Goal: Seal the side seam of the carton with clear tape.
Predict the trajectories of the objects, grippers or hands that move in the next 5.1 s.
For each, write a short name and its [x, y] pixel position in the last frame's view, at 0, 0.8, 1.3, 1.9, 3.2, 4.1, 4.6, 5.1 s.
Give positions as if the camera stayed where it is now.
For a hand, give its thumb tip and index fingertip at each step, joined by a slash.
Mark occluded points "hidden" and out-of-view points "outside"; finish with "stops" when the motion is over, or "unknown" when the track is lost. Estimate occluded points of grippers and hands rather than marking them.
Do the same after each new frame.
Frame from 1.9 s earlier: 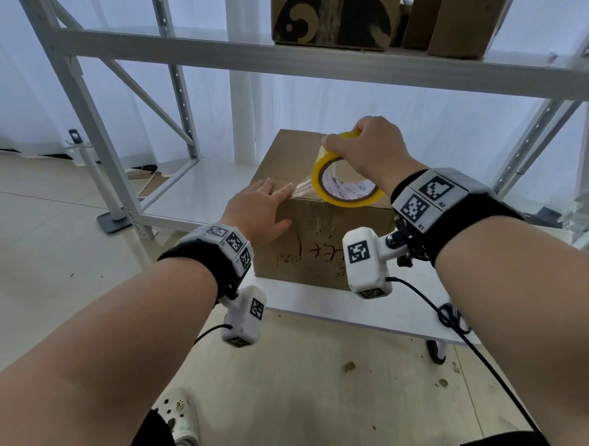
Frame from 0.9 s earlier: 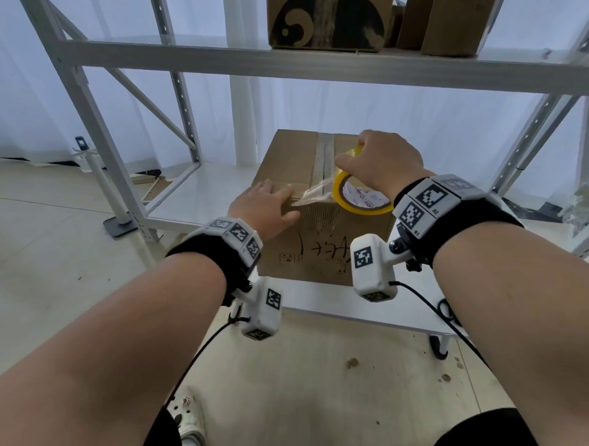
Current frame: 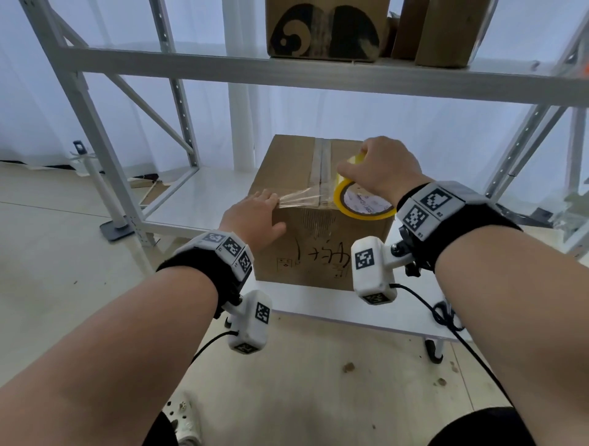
brown cardboard carton with handwriting: [318, 211] [319, 213] [319, 211] [319, 212] [317, 213] [303, 209] stops
yellowish roll of clear tape: [366, 191] [364, 193] [364, 188] [400, 198] [389, 199] [388, 195] [385, 199] [389, 198]
left hand: [285, 220]/[280, 195] [280, 220]/[261, 186] [315, 225]/[310, 190] [315, 224]/[313, 191] [317, 219]/[318, 189] [313, 232]/[315, 192] [336, 232]/[333, 191] [275, 222]/[268, 188]
right hand: [338, 160]/[359, 161] [334, 162]/[354, 157] [350, 154]/[374, 168] [372, 171]/[396, 174] [359, 170]/[383, 171] [361, 168]/[389, 166] [353, 178]/[377, 177] [364, 178]/[388, 179]

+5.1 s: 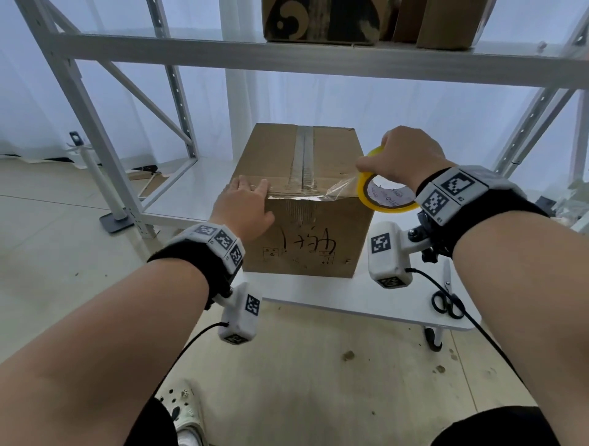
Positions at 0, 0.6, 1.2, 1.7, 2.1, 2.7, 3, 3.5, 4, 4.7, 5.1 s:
brown cardboard carton with handwriting: [302, 200] [296, 197] [290, 196] stops
yellowish roll of clear tape: [388, 185] [385, 183] [370, 183] [403, 198] [401, 195] [404, 189] [408, 210] [408, 216] [400, 227] [404, 221] [404, 221]
left hand: [273, 210]/[265, 176] [316, 205]/[324, 177] [322, 209]/[319, 177] [326, 214]/[323, 177] [345, 230]/[338, 181] [346, 222]/[328, 177] [358, 229]/[350, 183] [343, 219]/[334, 181] [339, 210]/[326, 186] [265, 211]/[260, 179] [315, 218]/[299, 180]
right hand: [362, 165]/[387, 165] [353, 148]/[379, 160] [339, 140]/[370, 153] [372, 174]/[399, 174] [372, 166]/[394, 169] [371, 156]/[392, 166] [380, 180]/[396, 186] [382, 187]/[402, 192] [376, 194]/[391, 206] [353, 199]/[342, 200] [354, 200]/[340, 198]

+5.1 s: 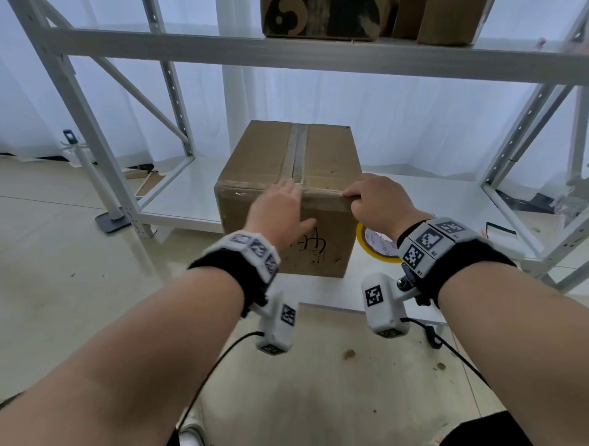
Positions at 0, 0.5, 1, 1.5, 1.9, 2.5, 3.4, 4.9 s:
brown cardboard carton with handwriting: [291, 197] [292, 197] [297, 199] [303, 197] [305, 197] stops
left hand: [317, 217]/[300, 178] [253, 211]/[258, 177] [245, 213]/[252, 188] [262, 216]/[250, 208] [260, 202]/[255, 199] [265, 214]/[257, 200] [269, 205]/[256, 196] [283, 217]/[284, 180]
right hand: [356, 198]/[341, 196] [346, 217]/[343, 195] [330, 217]/[331, 185] [290, 211]/[287, 204] [284, 206]/[287, 207] [284, 214]/[286, 211] [278, 204]/[280, 183] [323, 206]/[325, 205]

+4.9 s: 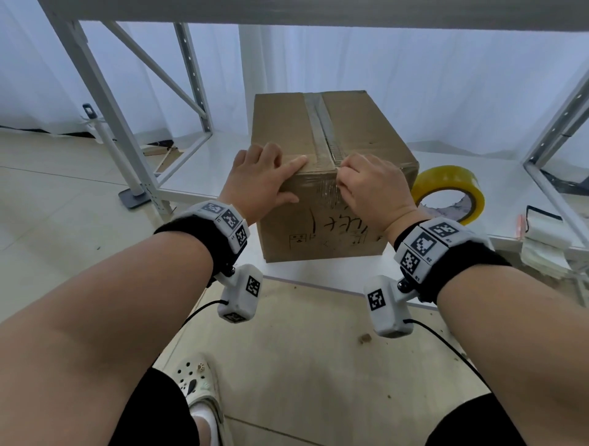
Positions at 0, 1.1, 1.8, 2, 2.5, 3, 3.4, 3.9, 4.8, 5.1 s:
brown cardboard carton with handwriting: [328, 175] [326, 170] [327, 170] [327, 169] [324, 169] [327, 168] [323, 167] [319, 162] [343, 149] [342, 152]
yellowish roll of clear tape: [447, 196] [447, 196] [447, 196] [447, 196] [447, 196] [447, 196] [447, 202] [444, 199] [380, 224] [386, 221]
left hand: [299, 194]/[301, 154] [328, 171]/[296, 162] [321, 174]/[298, 159] [319, 179]/[294, 161] [363, 168]/[357, 153] [378, 166]/[363, 157] [390, 174]/[396, 150] [353, 174]/[363, 156] [370, 148]/[368, 147] [391, 160]/[363, 148]
right hand: [343, 183]/[346, 182] [331, 160]/[330, 157] [338, 170]/[339, 154] [340, 178]/[336, 153] [412, 149]/[401, 136] [432, 158]/[433, 155] [433, 171]/[441, 183] [403, 163]/[426, 182] [381, 192]/[370, 214] [390, 184]/[373, 214]

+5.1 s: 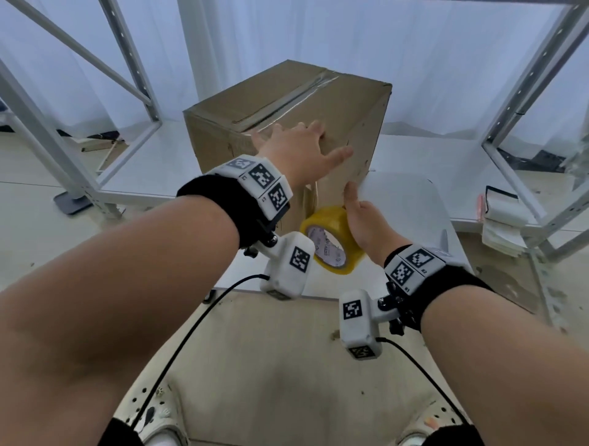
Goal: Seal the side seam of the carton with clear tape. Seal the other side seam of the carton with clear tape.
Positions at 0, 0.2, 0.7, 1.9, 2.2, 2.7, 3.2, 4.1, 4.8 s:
brown cardboard carton with handwriting: [293, 145] [292, 144] [293, 136] [305, 150] [305, 150] [299, 149] [316, 157] stops
yellowish roll of clear tape: [332, 240] [336, 239] [341, 263] [341, 263] [341, 263] [341, 263] [341, 263] [220, 291] [215, 291]
black-handled scissors: hidden hidden hidden [434, 268] [405, 233] [357, 124] [302, 160] [310, 215] [295, 209]
left hand: [346, 153]/[317, 139] [331, 144]/[324, 130] [337, 154]/[314, 136] [373, 236]/[369, 221] [359, 230]/[357, 218] [320, 163]/[304, 126] [278, 165]/[279, 128] [239, 212]/[243, 215] [240, 212]/[244, 219]
right hand: [347, 179]/[333, 212] [338, 185]/[329, 224] [368, 203]/[371, 223] [433, 284]/[444, 278] [400, 249]/[422, 234] [347, 152]/[365, 143] [296, 186]/[301, 163] [304, 241]/[305, 220] [291, 232]/[294, 217]

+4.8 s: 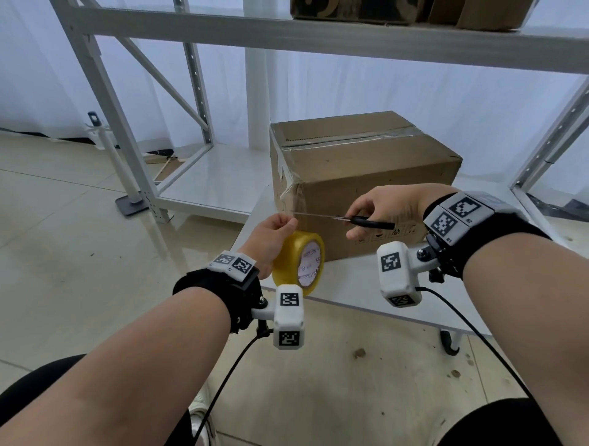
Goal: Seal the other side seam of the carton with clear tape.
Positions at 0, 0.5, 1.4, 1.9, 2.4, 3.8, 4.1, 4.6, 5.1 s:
brown cardboard carton with handwriting: [360, 182] [360, 182] [360, 182] [360, 182] [360, 182] [329, 178] [315, 179] [309, 179] [309, 181]
yellowish roll of clear tape: [299, 263] [293, 262] [289, 275] [383, 284] [448, 262] hidden hidden [444, 262] [444, 262]
black-handled scissors: [346, 219] [342, 221] [342, 232] [467, 284] [482, 302] hidden hidden hidden hidden
left hand: [297, 219]/[300, 225] [299, 217]/[299, 224] [304, 238]/[301, 240] [396, 277]/[403, 268] [450, 287]/[468, 288] [290, 197]/[306, 174] [310, 191]/[320, 172] [334, 194]/[346, 173] [345, 188]/[354, 174]
right hand: [342, 236]/[343, 227] [338, 237]/[340, 228] [341, 251]/[347, 237] [449, 298]/[477, 295] [478, 316]/[494, 319] [361, 192]/[338, 172] [337, 175]/[339, 166] [352, 211]/[363, 197] [372, 207]/[369, 218]

